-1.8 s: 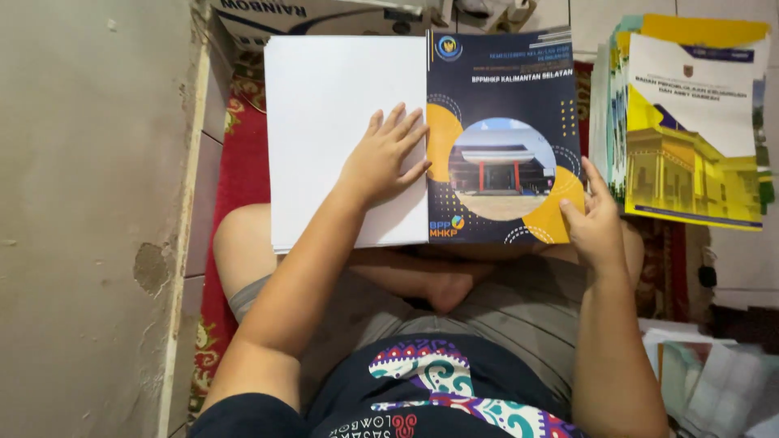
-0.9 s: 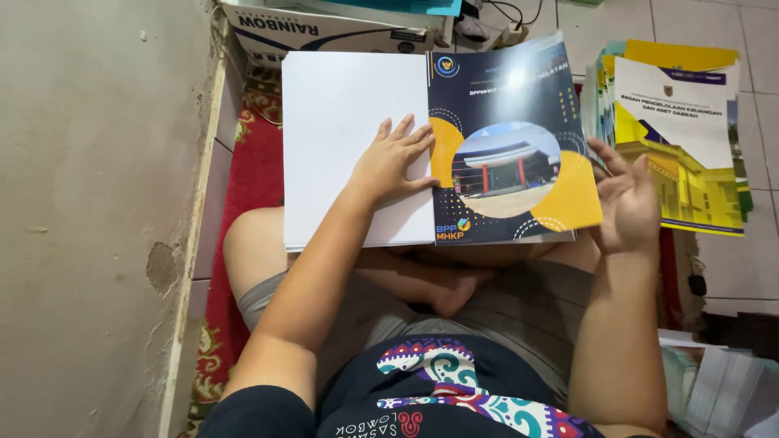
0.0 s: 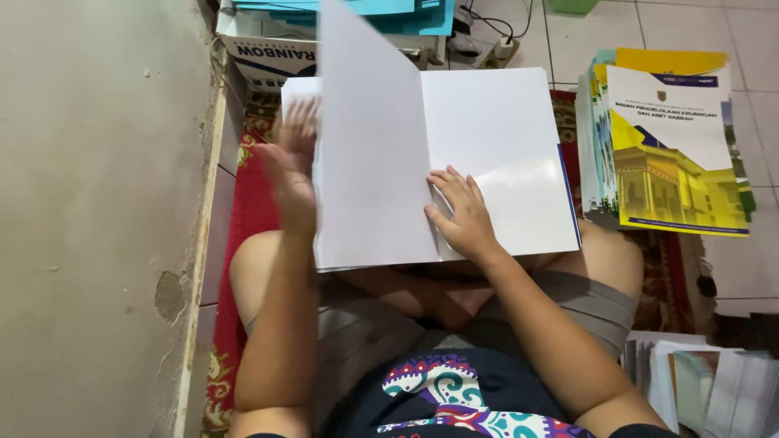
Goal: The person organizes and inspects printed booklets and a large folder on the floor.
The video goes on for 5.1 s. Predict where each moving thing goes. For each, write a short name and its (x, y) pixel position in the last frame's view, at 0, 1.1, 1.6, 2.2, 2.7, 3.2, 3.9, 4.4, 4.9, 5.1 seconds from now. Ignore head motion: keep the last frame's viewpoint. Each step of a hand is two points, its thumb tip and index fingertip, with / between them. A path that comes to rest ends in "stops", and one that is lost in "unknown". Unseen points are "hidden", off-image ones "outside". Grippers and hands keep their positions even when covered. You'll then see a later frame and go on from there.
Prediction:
navy blue printed folder: (438, 158) (429, 165) (428, 164) (430, 170) (429, 171) (429, 172) (431, 170) (426, 169) (432, 169) (433, 171)
left hand: (267, 139)/(301, 100) (420, 154)/(416, 125) (418, 156)/(415, 125) (410, 155)/(407, 122) (409, 158)/(405, 124) (407, 156)/(405, 123) (428, 152)/(423, 121) (440, 87)/(423, 59) (446, 171)/(435, 139) (438, 173)/(433, 142)
right hand: (426, 208)/(427, 179) (423, 153)/(428, 121) (425, 162)/(423, 131) (427, 156)/(421, 124) (425, 177)/(424, 144) (414, 109)/(415, 77) (487, 204)/(499, 172) (490, 202)/(502, 170) (487, 202)/(498, 172) (474, 210)/(484, 176)

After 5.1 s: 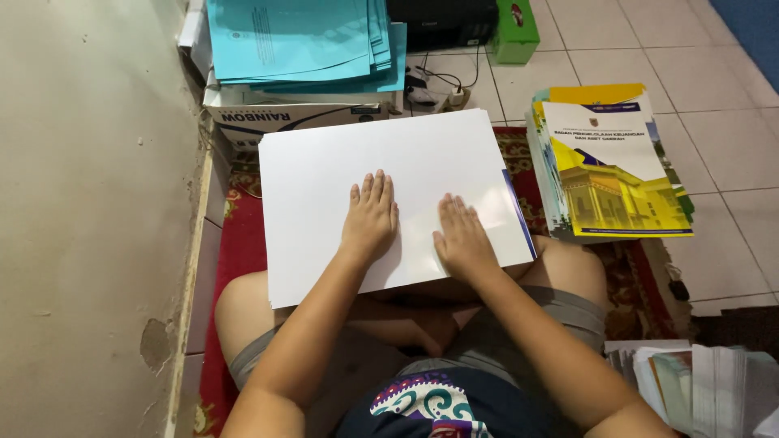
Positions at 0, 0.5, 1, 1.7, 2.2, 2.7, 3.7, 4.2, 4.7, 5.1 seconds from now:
left hand: (395, 205)/(388, 179) (387, 213)/(381, 179) (387, 207)/(382, 182) (405, 235)/(391, 207) (392, 130)/(373, 112) (408, 206)/(396, 179) (397, 140)/(383, 118) (408, 203)/(398, 176) (421, 228)/(412, 211) (402, 182)/(396, 163)
right hand: (432, 235)/(438, 205) (376, 168)/(373, 142) (386, 169)/(388, 144) (442, 222)/(442, 196) (446, 219)/(444, 194) (443, 223)/(442, 196) (444, 220)/(443, 194) (443, 222)/(442, 196) (445, 225)/(445, 198) (457, 222)/(458, 200)

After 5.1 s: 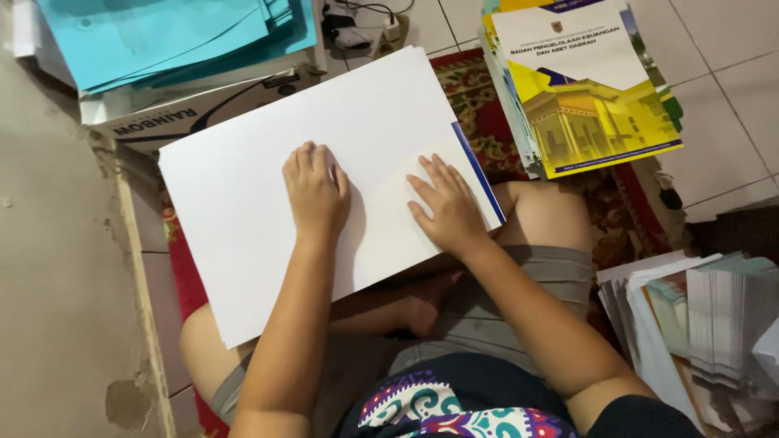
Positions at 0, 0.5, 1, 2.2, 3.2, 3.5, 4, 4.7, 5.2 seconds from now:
right hand: (412, 204)/(408, 178) (536, 162)/(550, 150) (535, 165)/(549, 153) (543, 175)/(561, 161) (547, 183)/(555, 175) (542, 183)/(554, 175) (541, 183)/(555, 170) stops

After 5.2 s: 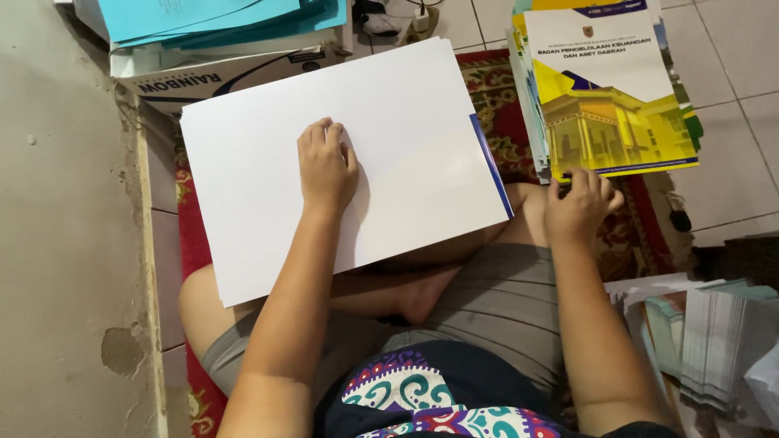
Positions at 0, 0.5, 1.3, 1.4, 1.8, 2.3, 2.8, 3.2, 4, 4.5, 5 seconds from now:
navy blue printed folder: (342, 167) (342, 169) (344, 173) (313, 182) (278, 189) (278, 189) (278, 189) (278, 189) (278, 189) (278, 189) hidden
yellow and white printed folder: (605, 89) (604, 88) (405, 123) (391, 154) (404, 156) (415, 156) (414, 153) (412, 151) (411, 150) (408, 126) (330, 169)
left hand: (343, 149)/(341, 131) (342, 149)/(341, 132) (307, 132)/(323, 121) (297, 133)/(316, 119) (317, 141)/(325, 127) (336, 178)/(334, 155) (346, 181)/(336, 154) (348, 186)/(335, 154) (347, 192)/(334, 157) (340, 187)/(337, 154) (135, 190)/(162, 155)
right hand: (554, 183)/(569, 173) (561, 180)/(569, 176) (402, 224)/(408, 232) (381, 257)/(386, 253) (505, 191)/(513, 179) (516, 202)/(516, 192) (510, 205)/(506, 181) (513, 202)/(506, 180) (541, 184)/(509, 171) (412, 181)/(388, 171) (354, 227)/(350, 203)

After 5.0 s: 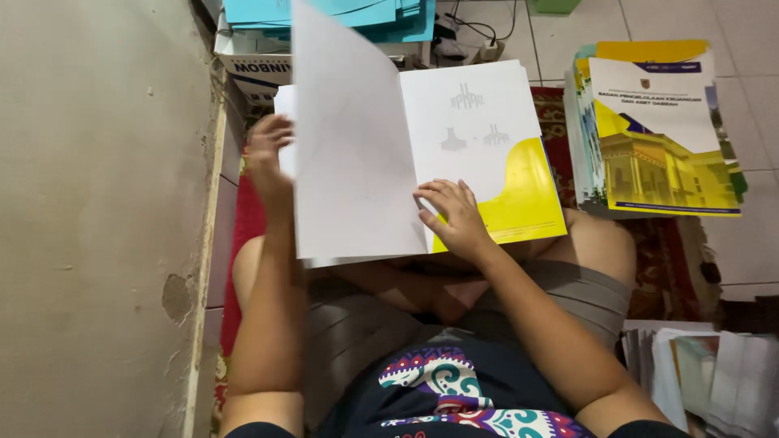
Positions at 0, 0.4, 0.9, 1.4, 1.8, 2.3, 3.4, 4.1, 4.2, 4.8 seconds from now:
left hand: (259, 142)/(282, 119) (410, 130)/(418, 106) (407, 138)/(404, 111) (402, 135)/(400, 107) (405, 138)/(404, 113) (407, 139)/(404, 116) (401, 133)/(400, 113) (443, 166)/(434, 138) (435, 127)/(428, 102) (295, 90)/(270, 57)
right hand: (417, 217)/(414, 196) (418, 218)/(416, 203) (417, 184)/(413, 154) (400, 113)/(397, 86) (416, 180)/(411, 152) (413, 155)/(408, 128) (480, 156)/(483, 129) (475, 153)/(484, 126) (477, 152)/(487, 125) (478, 151)/(494, 119)

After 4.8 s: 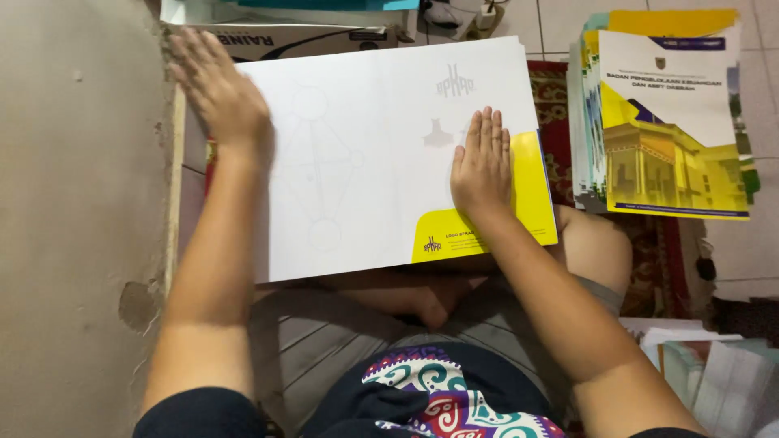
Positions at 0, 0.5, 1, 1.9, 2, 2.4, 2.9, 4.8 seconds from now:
yellow and white printed folder: (389, 158) (393, 155) (387, 159) (380, 156) (379, 156) (381, 157) (372, 163) (316, 169)
yellow and white printed folder: (671, 124) (671, 124) (671, 124) (671, 124) (671, 124) (673, 126) (539, 111) (476, 153)
left hand: (248, 78)/(214, 38) (429, 118)/(413, 81) (433, 143)/(424, 108) (433, 148)/(426, 113) (432, 148)/(426, 114) (432, 150)/(425, 114) (424, 135)/(422, 111) (398, 179)/(392, 133)
right hand: (461, 151)/(479, 115) (460, 153)/(479, 118) (458, 151)/(476, 122) (577, 247)/(599, 226) (592, 225)/(613, 206) (622, 198)/(629, 194) (520, 211)/(518, 202) (579, 212)/(559, 190)

